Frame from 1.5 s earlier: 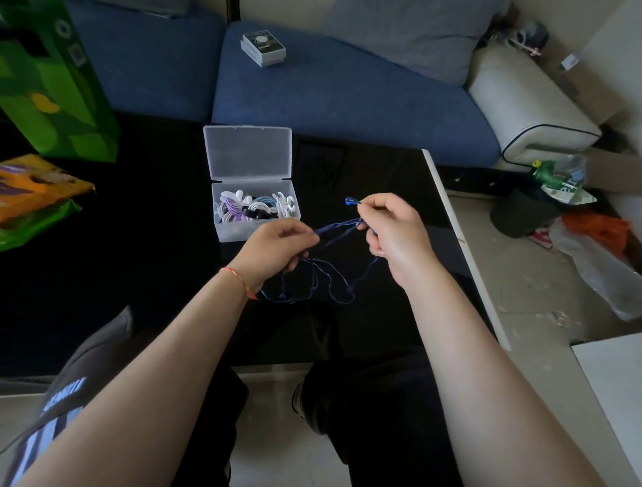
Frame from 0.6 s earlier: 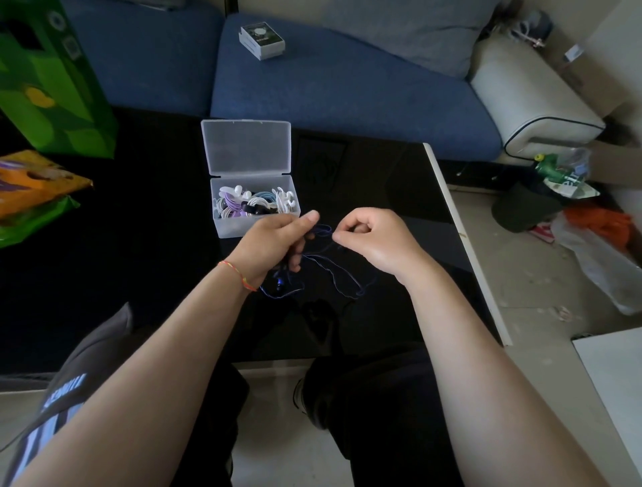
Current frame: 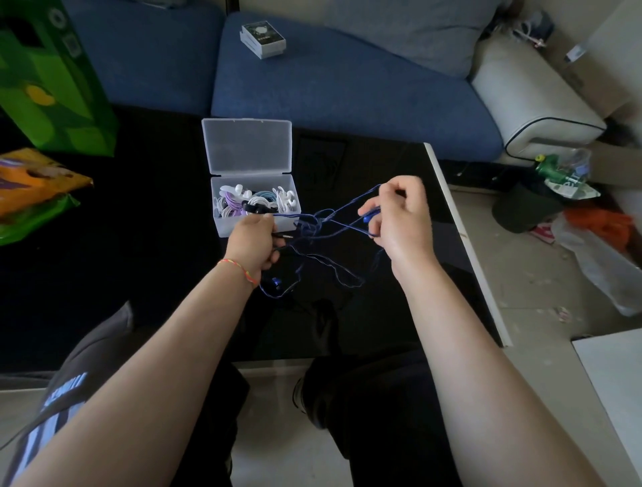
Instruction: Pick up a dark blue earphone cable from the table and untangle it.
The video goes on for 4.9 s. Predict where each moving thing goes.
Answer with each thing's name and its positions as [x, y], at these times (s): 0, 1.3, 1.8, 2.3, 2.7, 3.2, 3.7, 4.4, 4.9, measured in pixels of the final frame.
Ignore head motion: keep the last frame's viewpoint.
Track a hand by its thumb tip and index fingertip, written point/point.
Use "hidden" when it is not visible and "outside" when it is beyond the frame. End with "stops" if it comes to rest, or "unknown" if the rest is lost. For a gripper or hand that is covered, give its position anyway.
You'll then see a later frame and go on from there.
dark blue earphone cable: [319, 239] [330, 257] [325, 255] [328, 269] [324, 270] [325, 269] [324, 270] [324, 266] [334, 270]
left hand: [267, 217]/[273, 229] [278, 236]/[289, 214] [267, 221]/[281, 224] [306, 231]/[324, 220] [330, 238]/[333, 247] [327, 237]/[328, 240] [324, 231]/[331, 242] [303, 225]/[314, 230] [306, 242]/[296, 250]
right hand: [388, 187]/[383, 188] [381, 217]/[378, 218] [366, 220]/[352, 227] [347, 236]/[342, 238] [337, 233]/[335, 238] [347, 220]/[339, 228] [333, 234]/[333, 234] [333, 243]/[327, 241] [394, 203]/[383, 208]

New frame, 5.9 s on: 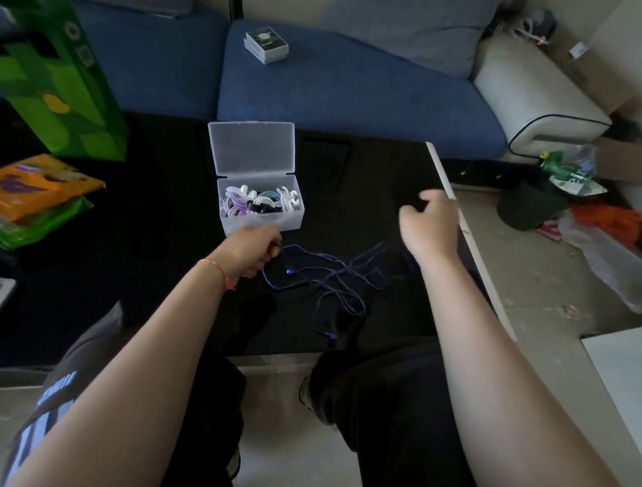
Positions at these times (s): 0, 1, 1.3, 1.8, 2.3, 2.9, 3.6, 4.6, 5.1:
dark blue earphone cable: [339, 273] [340, 257] [325, 286] [329, 280] [332, 281] [323, 284] [331, 276] [327, 287] [328, 287]
left hand: [279, 236]/[276, 253] [224, 200]/[228, 195] [297, 232]/[304, 242] [305, 252]/[320, 261] [319, 259]/[331, 255] [287, 213]/[291, 198] [306, 250]/[330, 246] [284, 213]/[298, 210] [281, 211]/[289, 208]
right hand: [410, 208]/[420, 192] [435, 199]/[449, 191] [329, 235]/[317, 201] [325, 236]/[317, 237] [321, 227]/[312, 227] [299, 247]/[290, 252] [321, 223]/[321, 224] [306, 249]/[303, 261] [307, 253]/[300, 263]

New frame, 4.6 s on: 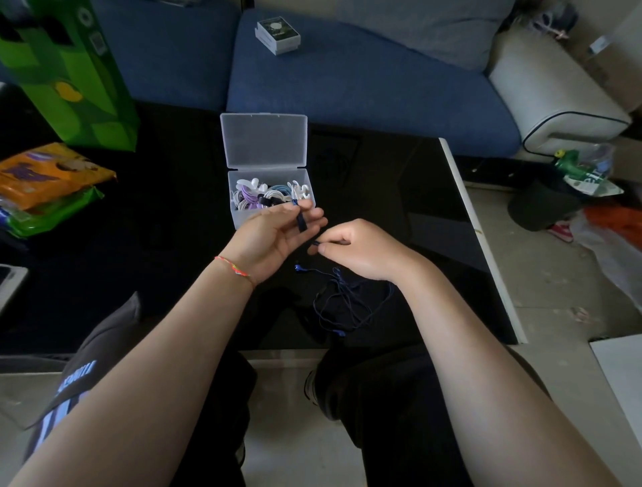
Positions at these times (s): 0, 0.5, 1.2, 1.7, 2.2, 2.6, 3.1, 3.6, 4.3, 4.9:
dark blue earphone cable: [339, 284] [340, 285] [341, 286] [342, 287] [338, 279] [333, 276] [334, 279] [328, 248] [329, 280] [325, 266]
left hand: [297, 208]/[312, 206] [294, 206]/[302, 203] [290, 204]/[297, 201] [323, 238]/[336, 241] [317, 215]/[342, 204] [300, 205]/[317, 188] [327, 235]/[346, 248] [251, 180]/[260, 168] [326, 226]/[333, 231] [307, 206]/[325, 195]
right hand: [318, 245]/[315, 257] [320, 249]/[313, 260] [328, 243]/[318, 255] [330, 242]/[324, 249] [335, 224]/[323, 231] [315, 246]/[309, 258] [330, 225]/[342, 230] [354, 218]/[354, 236] [344, 235]/[318, 218] [324, 239]/[320, 249]

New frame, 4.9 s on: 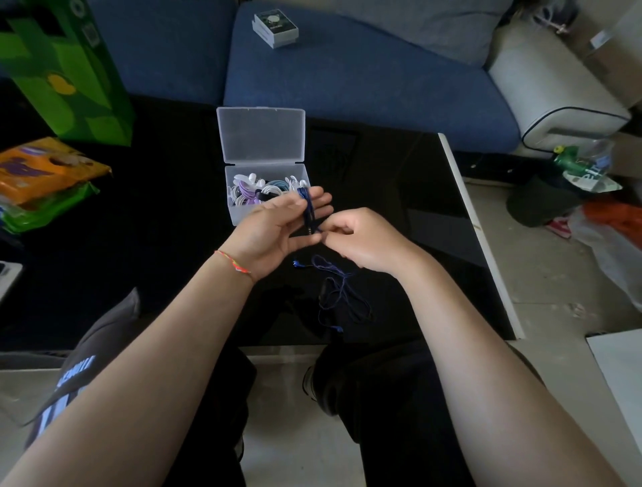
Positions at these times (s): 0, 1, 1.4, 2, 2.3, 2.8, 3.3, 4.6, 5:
dark blue earphone cable: [323, 261] [314, 228] [317, 230] [337, 238] [313, 200] [303, 205] [317, 211] [322, 239] [335, 254]
left hand: [305, 201]/[323, 190] [294, 191]/[309, 169] [305, 198]/[323, 191] [296, 171]/[366, 223] [264, 157]/[326, 175] [280, 167]/[310, 179] [301, 178]/[325, 185] [315, 230]/[315, 246] [326, 228]/[319, 246]
right hand: [322, 234]/[318, 245] [320, 228]/[310, 245] [324, 229]/[319, 237] [338, 196]/[339, 210] [329, 214]/[317, 223] [344, 231]/[335, 244] [334, 242]/[331, 263] [346, 240]/[331, 216] [323, 258]/[322, 240]

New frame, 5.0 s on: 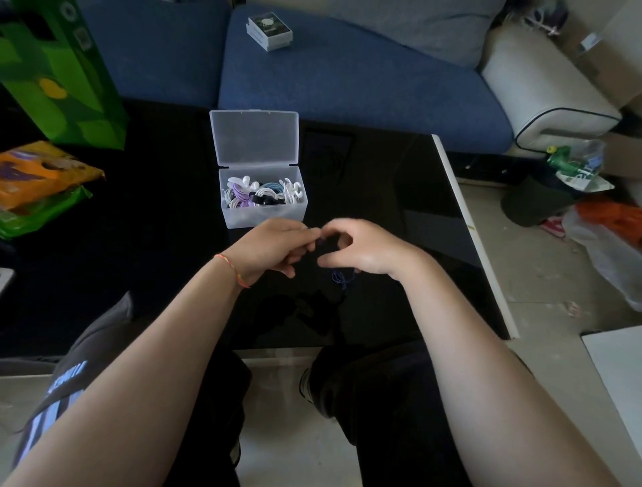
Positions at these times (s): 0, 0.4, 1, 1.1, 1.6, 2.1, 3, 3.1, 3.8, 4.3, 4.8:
dark blue earphone cable: [329, 256] [336, 228] [330, 259] [316, 256] [304, 255] [320, 216] [321, 240] [317, 252] [311, 205] [307, 214] [305, 218]
left hand: [319, 230]/[312, 248] [295, 231]/[291, 250] [316, 238]/[312, 255] [318, 231]/[315, 250] [316, 242]/[324, 261] [305, 198]/[344, 203] [330, 216]/[345, 233] [331, 227]/[341, 252] [290, 183]/[327, 186] [301, 194]/[318, 193] [300, 193]/[313, 198]
right hand: [316, 260]/[315, 242] [401, 210]/[404, 214] [381, 221]/[372, 197] [348, 229]/[330, 213] [333, 231]/[335, 237] [341, 216]/[338, 237] [327, 244]/[319, 245] [332, 242]/[327, 238] [332, 217]/[316, 214] [320, 241]/[316, 254] [317, 257]/[308, 262]

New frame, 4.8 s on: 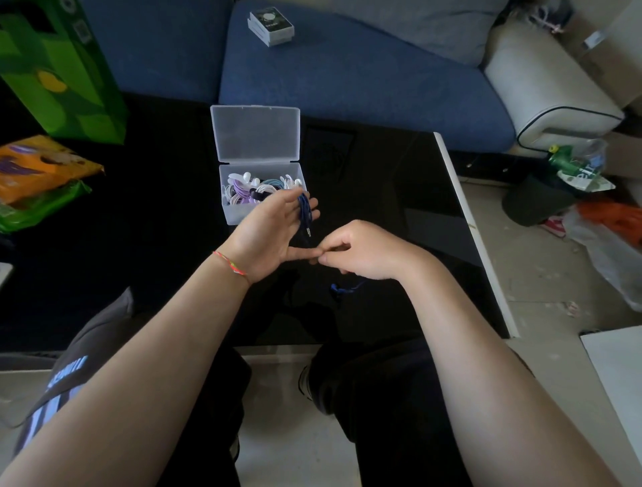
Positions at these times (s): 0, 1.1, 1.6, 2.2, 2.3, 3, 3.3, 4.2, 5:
dark blue earphone cable: [306, 215] [312, 216] [320, 220] [313, 205] [311, 204] [311, 230] [320, 228] [298, 238] [302, 263]
left hand: [301, 190]/[314, 195] [306, 194]/[326, 202] [317, 212]/[333, 221] [306, 199]/[323, 188] [305, 200]/[321, 187] [320, 252]/[334, 237] [328, 233]/[340, 226] [306, 203]/[296, 228] [301, 208]/[310, 251]
right hand: [318, 254]/[309, 260] [329, 235]/[323, 242] [342, 210]/[338, 217] [322, 232]/[315, 228] [319, 229]/[317, 220] [315, 238]/[314, 222] [329, 206]/[320, 203] [305, 231]/[300, 221] [295, 272]/[299, 244]

